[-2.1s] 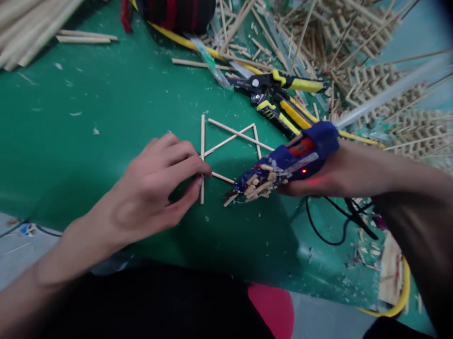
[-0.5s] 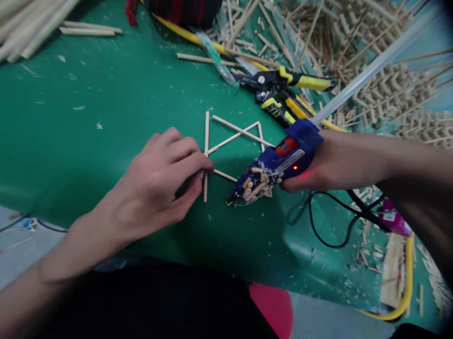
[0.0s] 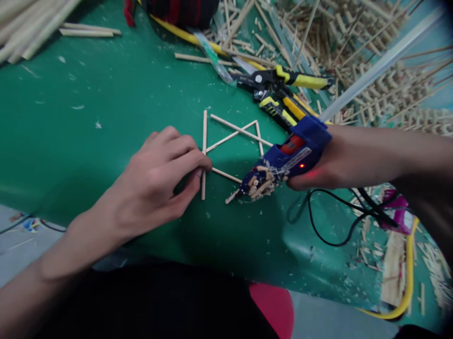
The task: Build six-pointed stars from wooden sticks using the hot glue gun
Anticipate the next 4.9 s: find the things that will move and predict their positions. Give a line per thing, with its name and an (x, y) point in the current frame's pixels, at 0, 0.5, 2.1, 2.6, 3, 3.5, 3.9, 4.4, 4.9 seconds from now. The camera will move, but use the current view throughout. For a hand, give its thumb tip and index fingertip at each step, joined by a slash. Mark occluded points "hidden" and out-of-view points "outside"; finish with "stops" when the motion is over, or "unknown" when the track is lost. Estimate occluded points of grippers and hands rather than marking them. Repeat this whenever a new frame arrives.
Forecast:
blue hot glue gun: (287, 158) (409, 170) (383, 179) (386, 178) (386, 179) (384, 179) (386, 173) (381, 165) (372, 165)
short wooden stick: (205, 154) (204, 157) (321, 78) (322, 79) (324, 79) (324, 79) (331, 49) outside outside
left hand: (199, 167)/(208, 174) (210, 138)/(198, 144) (322, 73)/(309, 90) (324, 73)/(308, 89) (323, 72)/(313, 88) (324, 72)/(311, 89) (333, 57)/(329, 58) unknown
right hand: (279, 148)/(292, 162) (359, 165)/(382, 185) (328, 160)/(336, 179) (335, 154)/(333, 181) (336, 155)/(333, 184) (334, 156)/(332, 185) (337, 152)/(335, 179) (338, 142)/(349, 173) (337, 145)/(344, 177)

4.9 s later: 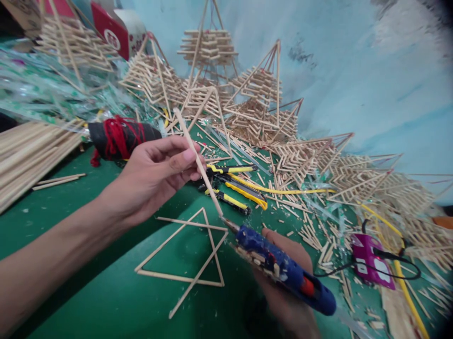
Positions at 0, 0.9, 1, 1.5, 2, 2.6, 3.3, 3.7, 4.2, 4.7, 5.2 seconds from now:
blue hot glue gun: (283, 267) (289, 268) (290, 268) (293, 270) (287, 266) (270, 228) (251, 287) (249, 268) (256, 272) (257, 273) (252, 276)
short wooden stick: (198, 162) (201, 164) (202, 165) (203, 167) (203, 168) (119, 223) (124, 284) (156, 272) (162, 268) stops
left hand: (207, 153)/(199, 152) (208, 154)/(202, 153) (208, 154)/(202, 152) (206, 154)/(204, 150) (206, 156)/(202, 150) (133, 213)/(126, 213) (135, 263)/(138, 264) (159, 254)/(164, 256) (162, 253)/(168, 253) stops
right hand: (248, 254)/(272, 276) (252, 252)/(272, 275) (252, 254)/(272, 274) (254, 253)/(275, 274) (251, 254)/(270, 272) (259, 233)/(270, 236) (231, 289)/(242, 300) (225, 266)/(240, 282) (231, 267)/(246, 285) (231, 269)/(245, 285) (230, 272)/(238, 289)

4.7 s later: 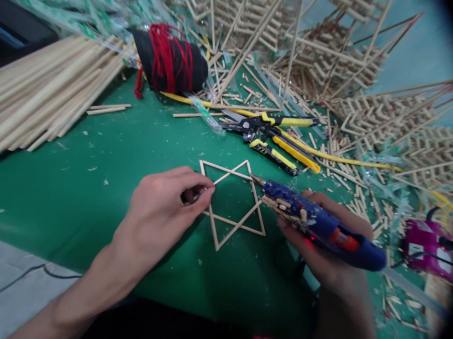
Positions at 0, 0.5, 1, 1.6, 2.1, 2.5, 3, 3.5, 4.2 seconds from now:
blue hot glue gun: (320, 223) (314, 225) (287, 213) (258, 214) (257, 216) (261, 213) (257, 215) (260, 213) (274, 238)
short wooden stick: (210, 204) (211, 204) (205, 205) (187, 198) stops
left hand: (210, 189)/(212, 193) (212, 190)/(213, 193) (205, 188)/(210, 192) (189, 178)/(192, 183) stops
right hand: (282, 217)/(303, 232) (282, 219)/(296, 234) (263, 220)/(273, 230) (252, 226)/(265, 235) (250, 226)/(264, 236) (250, 223)/(265, 235) (245, 224)/(261, 237) (250, 223)/(267, 235) (263, 247)/(281, 258)

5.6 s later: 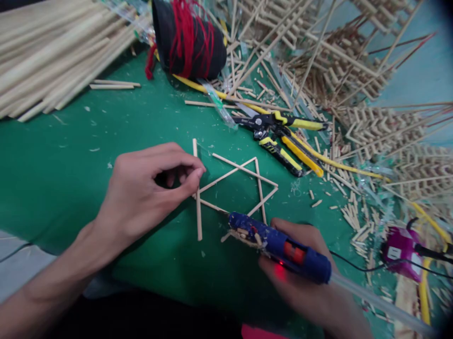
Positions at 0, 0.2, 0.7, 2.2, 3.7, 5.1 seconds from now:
blue hot glue gun: (277, 245) (280, 245) (338, 253) (328, 220) stops
short wooden stick: (197, 189) (198, 190) (198, 190) (203, 183) (215, 185) (213, 190)
left hand: (199, 169)/(202, 176) (199, 169)/(203, 176) (199, 171)/(203, 176) (205, 174)/(194, 176) (191, 166)/(188, 174) (195, 192)/(217, 182)
right hand: (267, 255)/(284, 268) (267, 255)/(285, 270) (302, 239)/(318, 255) (229, 207)/(223, 214) (211, 185)/(214, 187) (217, 193)/(210, 195)

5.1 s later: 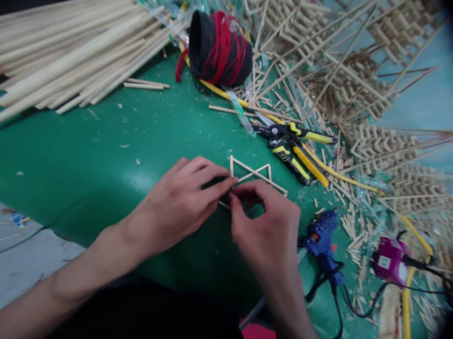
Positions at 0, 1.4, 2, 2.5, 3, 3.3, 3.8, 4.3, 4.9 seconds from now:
left hand: (215, 192)/(236, 184) (214, 191)/(236, 179) (225, 211)/(237, 186) (229, 214)/(238, 185) (228, 211)/(235, 185) (227, 212)/(237, 184) (228, 214)/(238, 185) (236, 211)/(259, 170) (240, 215)/(265, 175)
right hand: (236, 195)/(229, 195) (276, 211)/(269, 212) (258, 219)/(260, 178) (252, 223)/(253, 180) (252, 222)/(249, 181) (250, 222)/(248, 182) (251, 223)/(248, 182) (273, 214)/(276, 177) (251, 221)/(253, 179)

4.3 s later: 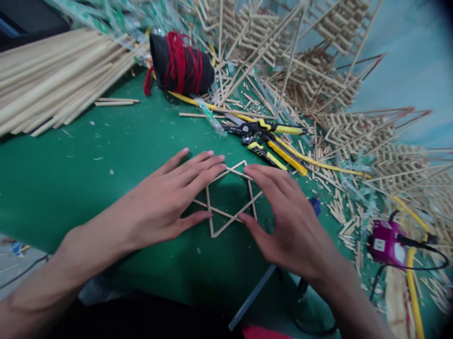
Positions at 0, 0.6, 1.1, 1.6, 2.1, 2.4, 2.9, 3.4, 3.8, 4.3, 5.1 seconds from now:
left hand: (213, 210)/(229, 167) (218, 213)/(236, 171) (215, 209)/(239, 168) (216, 198)/(233, 155) (217, 200)/(231, 172) (212, 189)/(228, 164) (209, 191)/(226, 173) (278, 209)/(274, 204) (272, 196)/(261, 208) (194, 124)/(195, 130) (202, 158)/(199, 145)
right hand: (246, 208)/(244, 172) (230, 218)/(227, 177) (243, 213)/(248, 174) (246, 207)/(247, 174) (248, 201)/(239, 183) (230, 211)/(228, 208) (235, 196)/(229, 204) (322, 174)/(319, 191) (450, 195)/(431, 201) outside/(416, 253) (268, 198)/(272, 189)

